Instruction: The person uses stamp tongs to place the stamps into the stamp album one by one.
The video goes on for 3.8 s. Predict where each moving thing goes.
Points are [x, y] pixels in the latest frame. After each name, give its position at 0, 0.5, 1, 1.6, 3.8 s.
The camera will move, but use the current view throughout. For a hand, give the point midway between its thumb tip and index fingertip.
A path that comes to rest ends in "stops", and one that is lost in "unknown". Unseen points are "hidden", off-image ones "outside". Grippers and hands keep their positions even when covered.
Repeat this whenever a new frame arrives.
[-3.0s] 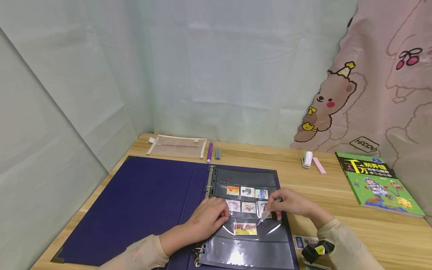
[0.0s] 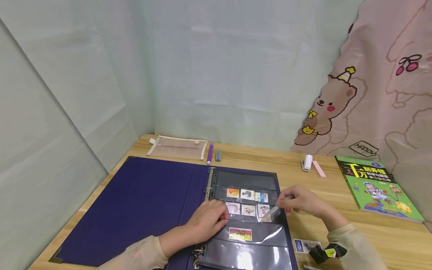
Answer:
metal stamp tongs: [274, 209] [286, 202] [310, 203] [335, 219] [338, 235]
right hand: [272, 207] [282, 202] [307, 202] [332, 219] [336, 233]

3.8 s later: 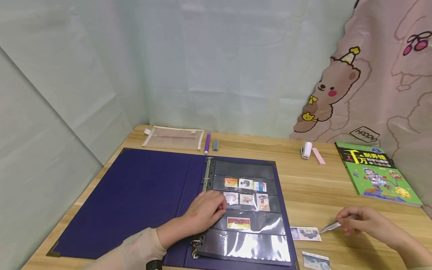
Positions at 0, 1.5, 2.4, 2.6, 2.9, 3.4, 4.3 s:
metal stamp tongs: [337, 224] [338, 216] [322, 204] [318, 201] [310, 197] [293, 194] [285, 197]
white stamp with blue panel and dark figure: [306, 234] [308, 226] [294, 213] [289, 210] [281, 205] [268, 203] [261, 209]
right hand: [335, 222] [334, 216] [321, 203] [315, 200] [306, 196] [289, 194] [279, 196]

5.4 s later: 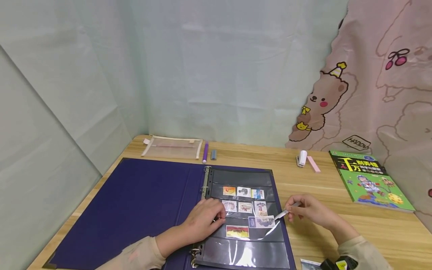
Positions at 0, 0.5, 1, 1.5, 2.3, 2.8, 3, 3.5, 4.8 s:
metal stamp tongs: [286, 212] [285, 211] [289, 206] [286, 208] [288, 207] [286, 205] [285, 205] [289, 198] [322, 219]
white stamp with blue panel and dark figure: [262, 222] [261, 223] [261, 224] [262, 227] stops
left hand: [216, 221] [216, 221] [216, 221] [216, 221] [217, 221] [217, 221] [217, 220] [217, 220] [218, 235]
right hand: [280, 211] [280, 210] [283, 204] [281, 206] [282, 203] [280, 202] [279, 202] [285, 195] [319, 218]

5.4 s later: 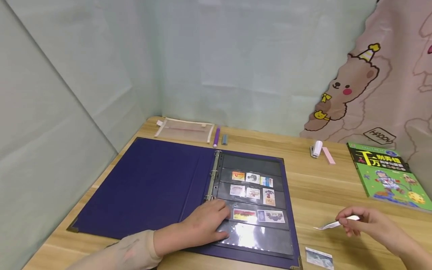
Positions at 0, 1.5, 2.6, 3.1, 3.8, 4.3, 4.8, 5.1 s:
metal stamp tongs: [336, 224] [363, 251] [349, 252] [342, 249] [342, 246] [347, 236] [331, 220] [318, 215]
grey-blue landscape stamp: [319, 258] [319, 258] [314, 257] [314, 256] [315, 255] [317, 242] [303, 228] [291, 223]
right hand: [335, 222] [360, 250] [347, 250] [339, 248] [340, 246] [345, 235] [330, 219] [316, 213]

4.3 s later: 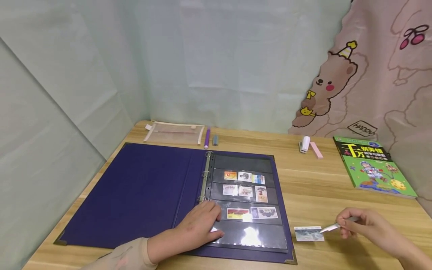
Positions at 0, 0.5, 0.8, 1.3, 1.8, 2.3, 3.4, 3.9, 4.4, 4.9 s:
metal stamp tongs: [337, 226] [322, 212] [309, 207] [286, 204] [288, 207] [288, 208] [285, 209] [283, 207] [281, 197] [272, 201]
grey-blue landscape stamp: [309, 234] [295, 221] [283, 217] [262, 229] [262, 229] [262, 229] [262, 228] [261, 228] [255, 213] [245, 211]
right hand: [335, 226] [320, 211] [307, 206] [285, 201] [286, 204] [284, 205] [282, 207] [280, 205] [279, 196] [270, 200]

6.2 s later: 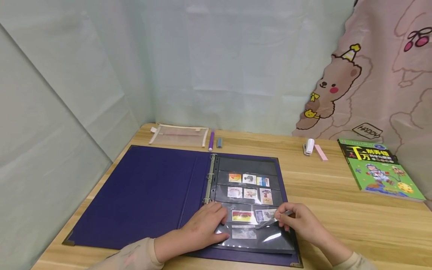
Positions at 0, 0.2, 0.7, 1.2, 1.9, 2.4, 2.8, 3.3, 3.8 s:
metal stamp tongs: [273, 221] [273, 221] [279, 217] [286, 211] [298, 195] [318, 190] [330, 192] [333, 196] [331, 199]
right hand: [269, 219] [269, 219] [275, 216] [283, 211] [298, 199] [316, 193] [328, 196] [330, 200] [330, 203]

